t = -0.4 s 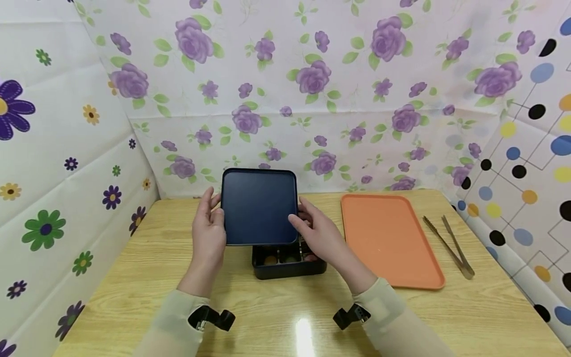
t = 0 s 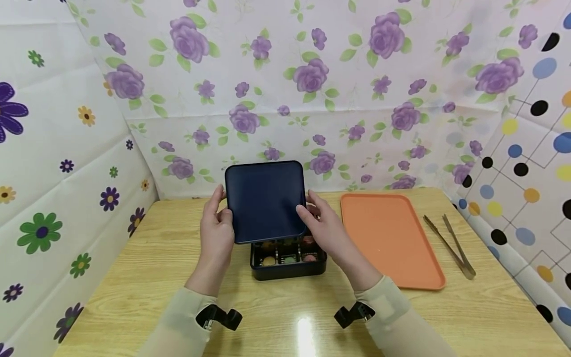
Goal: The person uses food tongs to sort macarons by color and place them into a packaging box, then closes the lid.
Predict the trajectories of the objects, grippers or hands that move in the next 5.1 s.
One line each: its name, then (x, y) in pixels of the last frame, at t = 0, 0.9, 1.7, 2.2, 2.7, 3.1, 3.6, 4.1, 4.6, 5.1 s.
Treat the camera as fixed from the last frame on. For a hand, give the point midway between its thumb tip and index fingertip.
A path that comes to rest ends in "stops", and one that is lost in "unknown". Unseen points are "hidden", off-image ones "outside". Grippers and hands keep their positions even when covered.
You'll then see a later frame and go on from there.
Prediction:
dark blue square box lid: (266, 201) (281, 190) (282, 195) (282, 210) (286, 226) (287, 232) stops
left hand: (223, 196) (240, 190) (240, 204) (242, 211) (250, 232) (254, 242) (253, 233) (259, 220) stops
right hand: (299, 196) (315, 186) (317, 186) (310, 203) (311, 226) (311, 234) (313, 228) (303, 220) stops

